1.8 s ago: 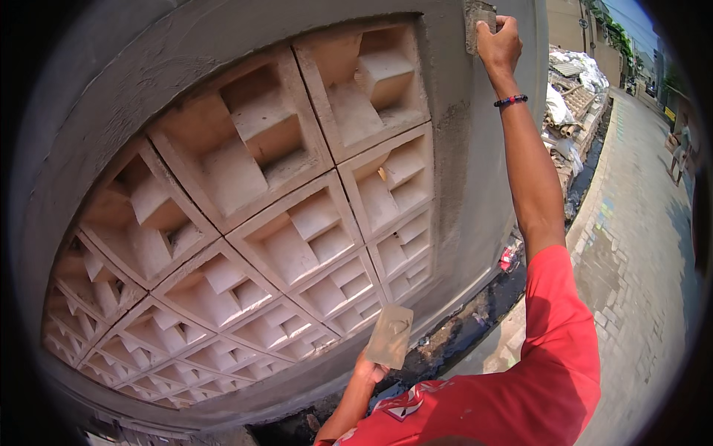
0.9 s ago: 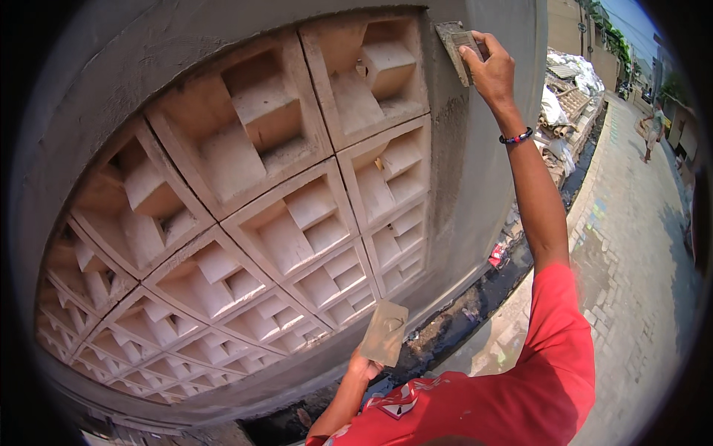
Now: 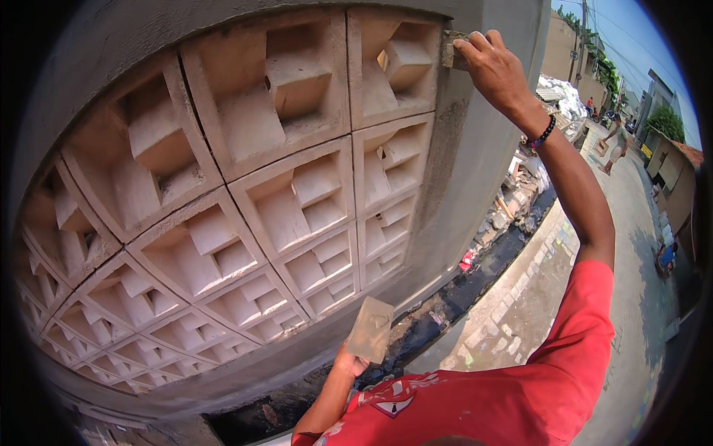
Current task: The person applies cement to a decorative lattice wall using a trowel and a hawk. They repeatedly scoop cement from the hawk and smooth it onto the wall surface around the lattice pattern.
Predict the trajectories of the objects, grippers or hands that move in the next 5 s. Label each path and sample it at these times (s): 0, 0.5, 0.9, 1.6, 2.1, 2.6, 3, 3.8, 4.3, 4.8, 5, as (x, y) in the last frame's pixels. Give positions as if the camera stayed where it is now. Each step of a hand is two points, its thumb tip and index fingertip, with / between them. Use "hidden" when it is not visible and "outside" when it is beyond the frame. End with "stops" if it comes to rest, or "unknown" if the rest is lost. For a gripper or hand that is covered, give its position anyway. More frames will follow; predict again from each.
small rectangular plastering trowel: (453, 50) (446, 95) (469, 83) (473, 98) (475, 134) (451, 46) (441, 145) (458, 130) (481, 158) (488, 97) (477, 55)
left hand: (360, 331)/(369, 326) (360, 331)/(370, 328) (354, 333)/(363, 328) (357, 330)/(366, 325) (362, 327)/(372, 323) (374, 326)/(381, 320) (368, 326)/(377, 322) stops
right hand: (475, 55)/(462, 44) (459, 106)/(458, 104) (483, 91)/(484, 78) (483, 108)/(488, 98) (484, 142)/(486, 128) (475, 48)/(461, 36) (456, 144)/(446, 133) (468, 131)/(471, 117) (497, 159)/(483, 145) (498, 104)/(491, 88) (490, 64)/(487, 46)

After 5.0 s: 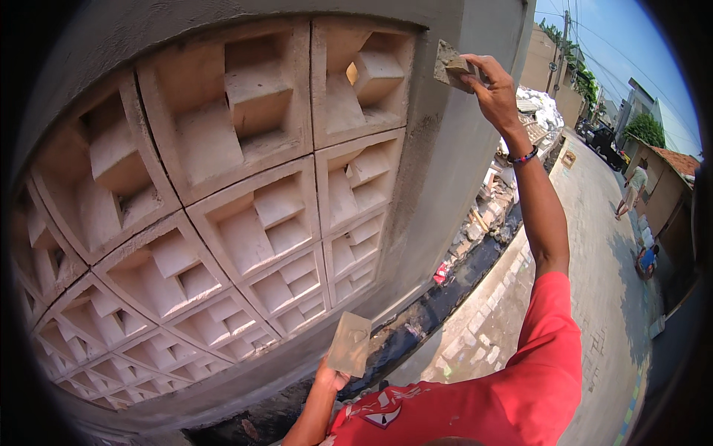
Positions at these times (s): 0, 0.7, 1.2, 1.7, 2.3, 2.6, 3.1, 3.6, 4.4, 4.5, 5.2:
small rectangular plastering trowel: (452, 67) (440, 47) (465, 53) (431, 53) (395, 258) (384, 316) (381, 320) (401, 338) (467, 132) (463, 98) (443, 50)
flat rectangular cement hawk: (350, 343) (350, 341) (351, 338) (348, 342) (345, 331) (343, 326) (352, 321) (369, 314) (363, 320) stops
left hand: (338, 344)/(348, 340) (340, 341)/(347, 336) (340, 339)/(348, 333) (337, 342)/(346, 337) (333, 332)/(341, 322) (332, 324)/(339, 313) (343, 322)/(346, 309) (357, 313)/(361, 305) (350, 318)/(356, 314) (347, 319)/(354, 314) (345, 323)/(351, 318)
right hand: (466, 77)/(464, 58) (459, 54)/(452, 39) (473, 59)/(476, 41) (448, 59)/(437, 48) (406, 252)/(395, 239) (391, 307)/(382, 298) (391, 317)/(383, 305) (408, 329)/(394, 323) (477, 136)/(473, 116) (472, 107)/(470, 85) (465, 62)/(457, 42)

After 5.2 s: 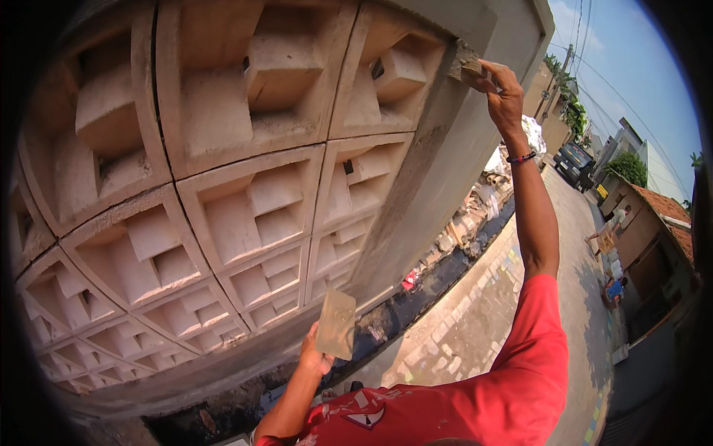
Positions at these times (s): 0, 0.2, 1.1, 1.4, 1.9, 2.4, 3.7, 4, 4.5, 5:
small rectangular plastering trowel: (466, 65) (480, 81) (443, 88) (451, 64) (452, 65) (451, 73) (470, 85) (454, 68) (491, 67) (452, 133)
flat rectangular cement hawk: (336, 323) (336, 325) (338, 330) (338, 330) (338, 331) (339, 334) (327, 335) stops
left hand: (322, 323)/(328, 318) (323, 324)/(328, 318) (324, 328)/(331, 322) (325, 329)/(331, 322) (328, 330)/(332, 324) (326, 332)/(332, 327) (314, 334)/(321, 330) stops
right hand: (484, 80)/(481, 61) (496, 94)/(493, 73) (469, 90)/(451, 71) (478, 73)/(461, 51) (477, 71)/(460, 52) (474, 77)/(459, 61) (484, 97)/(486, 80) (474, 85)/(472, 68) (498, 69)/(505, 59) (459, 137)/(466, 124)

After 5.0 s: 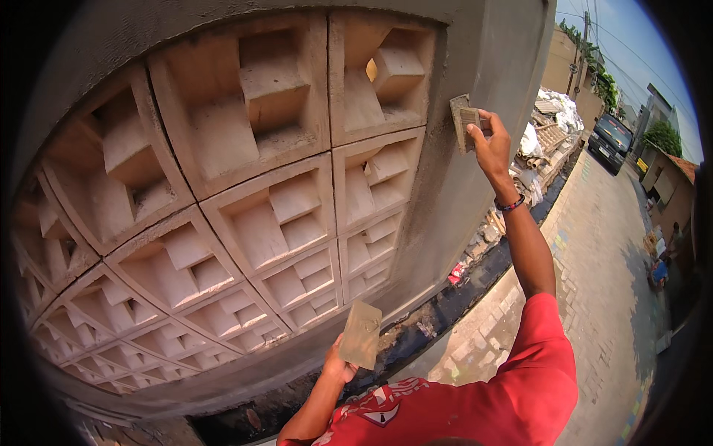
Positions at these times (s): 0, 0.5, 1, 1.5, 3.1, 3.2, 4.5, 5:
small rectangular plastering trowel: (465, 122) (462, 53) (472, 48) (471, 92) (442, 80) (444, 73) (441, 175) (462, 56)
right hand: (471, 124)/(477, 110) (471, 55)/(479, 45) (482, 41)/(488, 33) (478, 97)/(486, 86) (465, 89)/(452, 78) (467, 79)/(454, 68) (453, 171)/(459, 152) (470, 69)/(478, 54)

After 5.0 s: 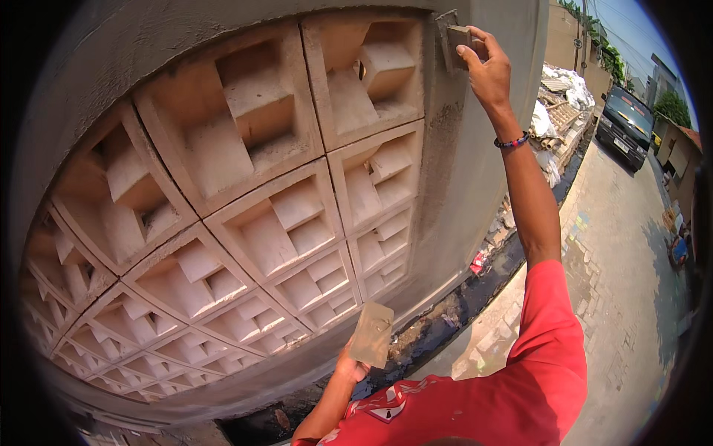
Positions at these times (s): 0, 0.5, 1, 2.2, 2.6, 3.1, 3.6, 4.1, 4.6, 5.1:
small rectangular plastering trowel: (452, 40) (479, 60) (448, 130) (452, 120) (423, 258) (326, 324) (289, 350) (301, 384) (323, 322) (361, 286)
flat rectangular cement hawk: (371, 334) (362, 332) (363, 332) (372, 328) (358, 333) (291, 368) (286, 377) (275, 368) (293, 366) (305, 367)
left hand: (359, 334)/(368, 328) (352, 334)/(360, 330) (352, 332)/(363, 328) (361, 332)/(366, 324) (346, 338)/(350, 329) (282, 379)/(284, 363) (270, 377)/(274, 367) (277, 380)/(278, 375) (282, 369)/(290, 362) (295, 368)/(303, 363)
right hand: (463, 53)/(469, 36) (485, 65)/(491, 53) (458, 128)/(463, 115) (462, 124)/(464, 110) (432, 257)/(425, 246) (331, 316)/(319, 303) (291, 341)/(280, 336) (302, 374)/(291, 371) (342, 323)/(320, 324) (378, 293)/(359, 287)

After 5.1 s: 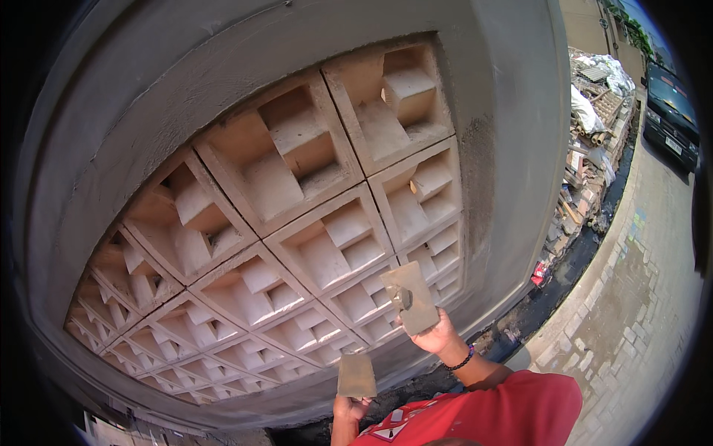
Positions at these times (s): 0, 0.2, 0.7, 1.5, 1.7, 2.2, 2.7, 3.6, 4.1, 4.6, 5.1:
small rectangular plastering trowel: (410, 298) (425, 287) (487, 37) (466, 28) (482, 103) (484, 6) (476, 105) (472, 123) (478, 120) (484, 117) hidden
flat rectangular cement hawk: (356, 376) (359, 374) (367, 371) (387, 359) (390, 357) (392, 353) stops
left hand: (347, 376)/(355, 372) (350, 373)/(359, 370) (356, 369)/(367, 365) (379, 357)/(387, 355) (380, 356)/(388, 355) (385, 353)/(392, 350) stops
right hand: (426, 305)/(409, 299) (442, 293)/(428, 285) (503, 46)/(495, 28) (485, 35)/(472, 17) (501, 102)/(487, 89) outside (498, 92)/(482, 81) (496, 120)/(479, 111) outside (503, 117)/(488, 106) (480, 5)/outside

